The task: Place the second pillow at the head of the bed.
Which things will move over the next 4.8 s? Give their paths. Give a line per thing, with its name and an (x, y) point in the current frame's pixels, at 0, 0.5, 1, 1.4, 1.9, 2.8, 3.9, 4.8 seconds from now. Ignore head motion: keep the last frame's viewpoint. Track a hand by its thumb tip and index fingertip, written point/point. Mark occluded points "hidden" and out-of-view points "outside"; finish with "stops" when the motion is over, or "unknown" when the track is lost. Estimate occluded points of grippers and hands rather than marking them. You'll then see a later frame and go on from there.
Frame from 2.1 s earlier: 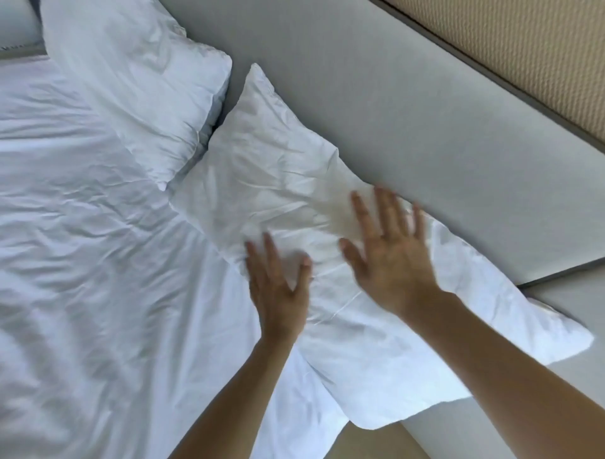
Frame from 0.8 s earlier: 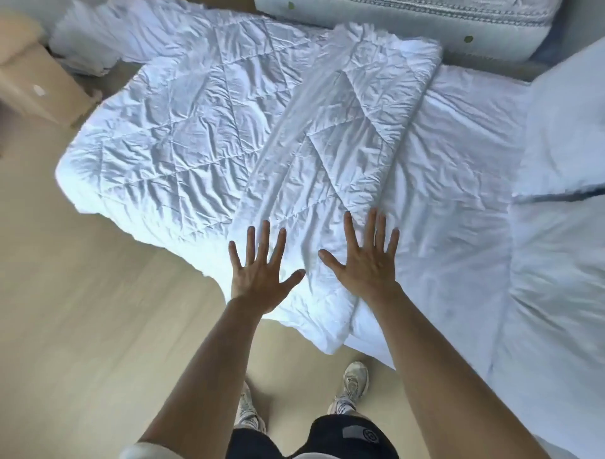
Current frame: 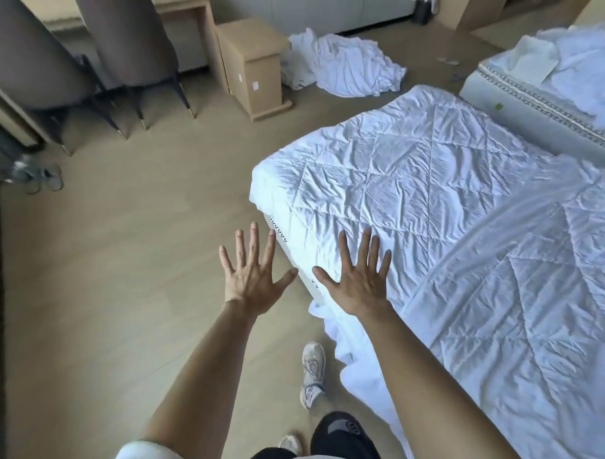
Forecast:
left hand: (295, 269)/(269, 231) (251, 163)/(224, 142) (224, 114)/(205, 97) (215, 79)/(203, 66) (251, 50)/(247, 39) (332, 4)/outside (442, 4)/outside (550, 24)/(571, 22)
right hand: (318, 267)/(347, 232) (272, 159)/(292, 134) (244, 110)/(263, 95) (228, 73)/(249, 65) (263, 48)/(284, 46) (345, 3)/(365, 7) (453, 5)/(471, 11) (555, 27)/(566, 40)

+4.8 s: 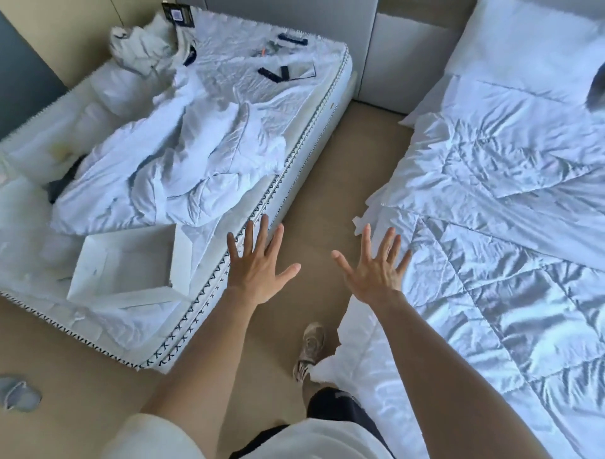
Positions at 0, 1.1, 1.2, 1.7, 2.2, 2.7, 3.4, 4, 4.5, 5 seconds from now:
white pillow with piped edge: (529, 47) (529, 47) (529, 47) (529, 47) (529, 47) (529, 47) (529, 47) (523, 61) (527, 61) (527, 55)
left hand: (298, 263)/(277, 223) (360, 80)/(357, 58) (365, 69)/(362, 48) (406, 36)/(406, 16) (443, 3)/outside outside outside (578, 19)/(577, 21) (579, 20)/(575, 24) (576, 18)/(571, 20)
right hand: (337, 251)/(370, 227) (392, 75)/(423, 73) (396, 66)/(426, 65) (430, 34)/(458, 34) outside outside (585, 7)/outside outside outside (603, 18)/outside

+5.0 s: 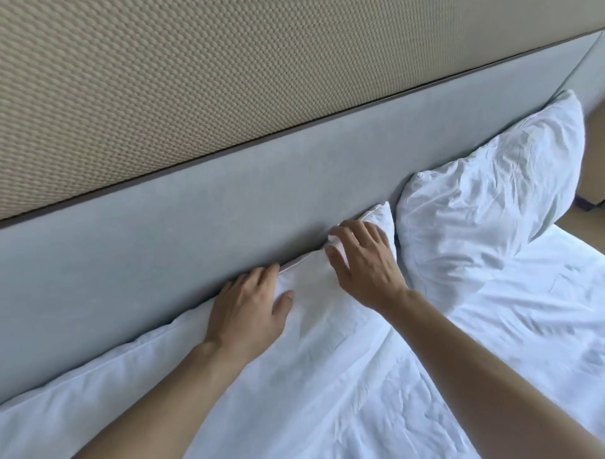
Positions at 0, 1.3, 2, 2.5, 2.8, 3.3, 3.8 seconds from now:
white pillow with piped edge: (255, 364) (248, 383) (233, 390) (222, 384) (214, 384) (234, 352) (260, 344)
left hand: (289, 292)/(274, 277) (134, 395)/(97, 415) outside outside/(152, 419) (213, 457)/(194, 395) (356, 369)/(373, 329) (386, 327)/(400, 294)
right hand: (334, 248)/(335, 236) (273, 280)/(278, 285) (204, 328)/(204, 309) (176, 413)/(185, 352) (296, 288)/(305, 250) (403, 249)/(411, 256) (384, 321)/(399, 312)

